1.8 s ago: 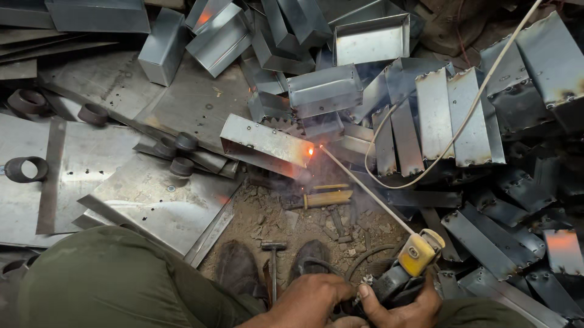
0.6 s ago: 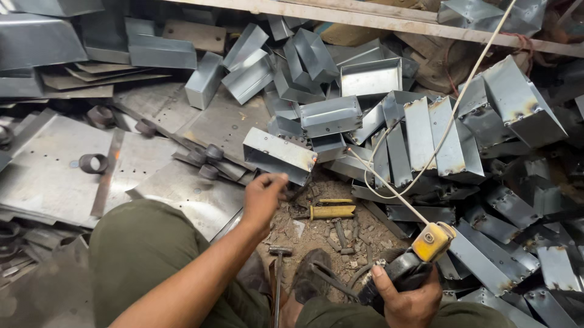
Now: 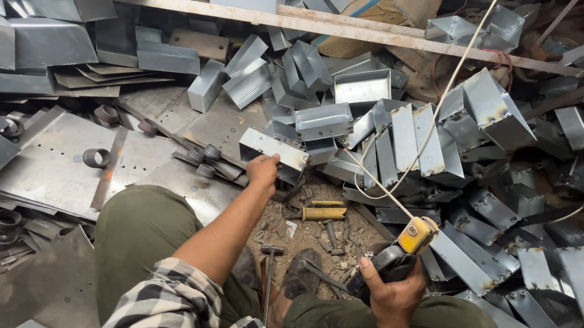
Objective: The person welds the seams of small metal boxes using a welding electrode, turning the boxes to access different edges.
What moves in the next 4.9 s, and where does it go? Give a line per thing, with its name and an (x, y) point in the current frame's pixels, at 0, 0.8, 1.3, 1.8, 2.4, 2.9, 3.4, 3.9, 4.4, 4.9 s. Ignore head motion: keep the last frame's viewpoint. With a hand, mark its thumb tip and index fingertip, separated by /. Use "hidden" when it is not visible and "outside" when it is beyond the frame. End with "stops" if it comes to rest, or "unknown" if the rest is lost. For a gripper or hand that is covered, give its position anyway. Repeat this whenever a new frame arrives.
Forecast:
yellow and black welding electrode holder with rod: (408, 246) (399, 248) (392, 245) (380, 247) (380, 244) (373, 247) (371, 248) (369, 246) (379, 250) (377, 251)
small sheet metal box with holes and welded corners: (274, 155) (278, 150) (281, 158) (286, 149) (293, 157) stops
left hand: (279, 154)/(279, 160) (276, 137)/(274, 132) (268, 159)/(287, 139) (298, 221)/(295, 198) (288, 177)/(301, 139) (277, 157)/(291, 143) (278, 159)/(295, 143) (280, 157)/(292, 145) (277, 148)/(290, 140) (278, 160)/(295, 144)
right hand: (364, 259)/(390, 254) (359, 261)/(384, 251) (354, 260)/(376, 251) (345, 261)/(367, 252) (347, 256)/(367, 250) (343, 259)/(364, 250) (341, 259)/(361, 251) (337, 260)/(359, 250) (347, 260)/(366, 254) (346, 262)/(365, 255)

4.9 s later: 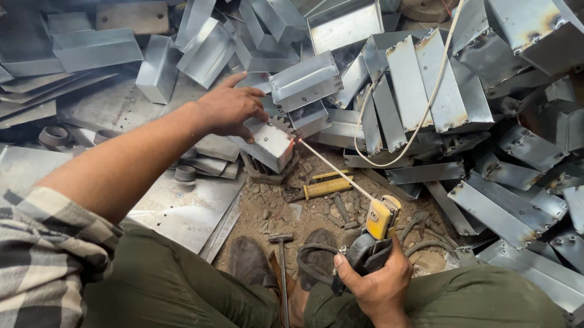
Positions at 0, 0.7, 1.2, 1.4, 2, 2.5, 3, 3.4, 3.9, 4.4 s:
yellow and black welding electrode holder with rod: (376, 235) (371, 237) (370, 239) (370, 239) (371, 239) (379, 245) (375, 248) (373, 248) (373, 249) (383, 251)
small sheet metal box with holes and welded corners: (262, 142) (250, 131) stops
left hand: (247, 145)/(264, 120) (343, 314)/(332, 278) (341, 314)/(333, 285) (342, 315)/(334, 286) (341, 314)/(335, 284) (342, 318)/(334, 288) (342, 324)/(329, 297) (342, 323)/(330, 297) (344, 324)/(332, 299) (342, 323)/(338, 293)
right hand: (340, 256)/(363, 242) (334, 261)/(357, 243) (333, 262)/(357, 246) (333, 262)/(357, 246) (336, 263)/(357, 245) (340, 267)/(362, 244) (337, 274)/(357, 250) (337, 274)/(359, 249) (336, 274)/(356, 248) (343, 273)/(362, 246)

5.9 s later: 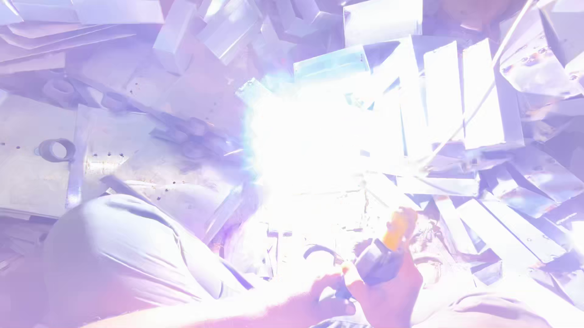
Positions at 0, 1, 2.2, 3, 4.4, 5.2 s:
left hand: (349, 309)/(352, 277) (352, 313)/(338, 294) (352, 303)/(338, 283) (352, 307)/(340, 285) (355, 306)/(338, 289) (354, 306)/(337, 291)

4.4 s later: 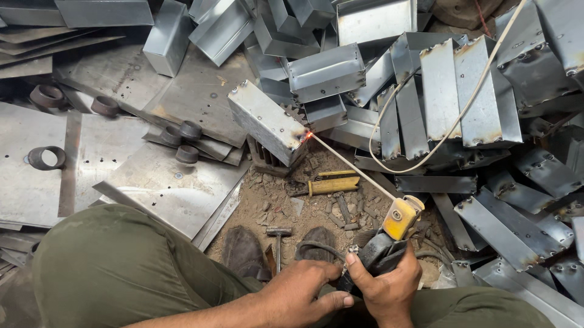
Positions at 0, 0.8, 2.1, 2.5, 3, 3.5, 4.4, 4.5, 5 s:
yellow and black welding electrode holder with rod: (392, 235) (392, 236) (390, 234) (404, 236) (404, 232) (407, 229) (412, 227) (420, 231) (389, 218)
small sheet metal box with holes and welded corners: (268, 122) (268, 122) (268, 122) (268, 122) (268, 122) (268, 122) hidden hidden (478, 201)
left hand: (352, 305)/(335, 287) (351, 305)/(334, 290) (348, 301)/(345, 284) (349, 306)/(344, 282) (345, 304)/(345, 270) (291, 237)/(287, 224) unknown
right hand: (351, 255)/(374, 243) (349, 255)/(374, 242) (349, 255)/(369, 240) (359, 255)/(380, 239) (359, 250)/(383, 236) (362, 244)/(382, 233) (377, 246)/(391, 236) (386, 252)/(404, 240) (358, 242)/(375, 232)

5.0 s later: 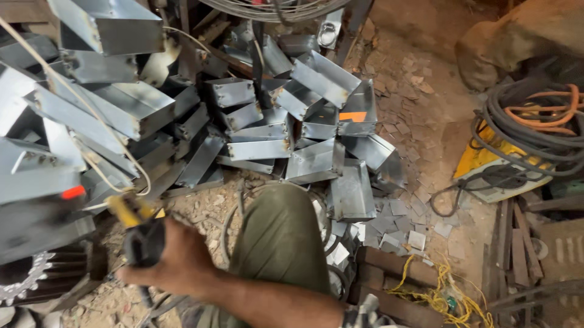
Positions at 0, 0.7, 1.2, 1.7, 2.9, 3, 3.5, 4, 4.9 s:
yellow and black welding electrode holder with rod: (139, 226) (148, 256) (129, 275) (152, 238) outside outside (47, 252) (142, 212) (154, 194)
small sheet metal box with holes and welded corners: (38, 205) (400, 201) (355, 193) (355, 193) hidden hidden hidden hidden hidden
left hand: (33, 270)/(76, 217) (379, 206)/(391, 191) (345, 206)/(350, 195) outside outside outside outside outside outside
right hand: (125, 276)/(156, 239) (147, 297)/(160, 267) (159, 304)/(168, 281) (143, 284)/(152, 273) (57, 297)/(40, 304) (60, 286)/(56, 275) (104, 271)/(93, 256) (150, 259)/(140, 227) (128, 236)/(129, 205)

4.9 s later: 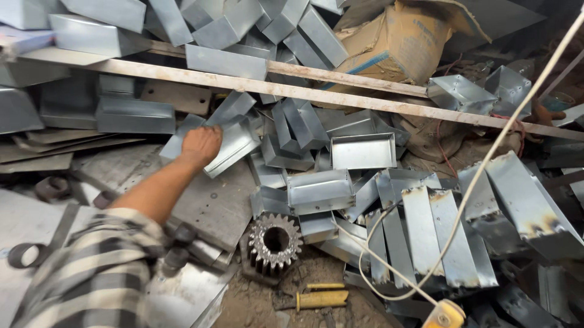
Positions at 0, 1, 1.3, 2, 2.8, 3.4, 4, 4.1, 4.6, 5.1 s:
yellow and black welding electrode holder with rod: (443, 319) outside outside outside outside outside stops
small shiny sheet metal box: (228, 148) (277, 236) (276, 237) (280, 246) (276, 241) (276, 238) stops
left hand: (213, 138)/(213, 135) (258, 221)/(266, 197) (257, 219)/(272, 198) (264, 235)/(279, 204) (256, 263)/(265, 217) (232, 256)/(265, 220) stops
right hand: (387, 308)/(400, 286) outside outside outside outside outside outside outside outside outside

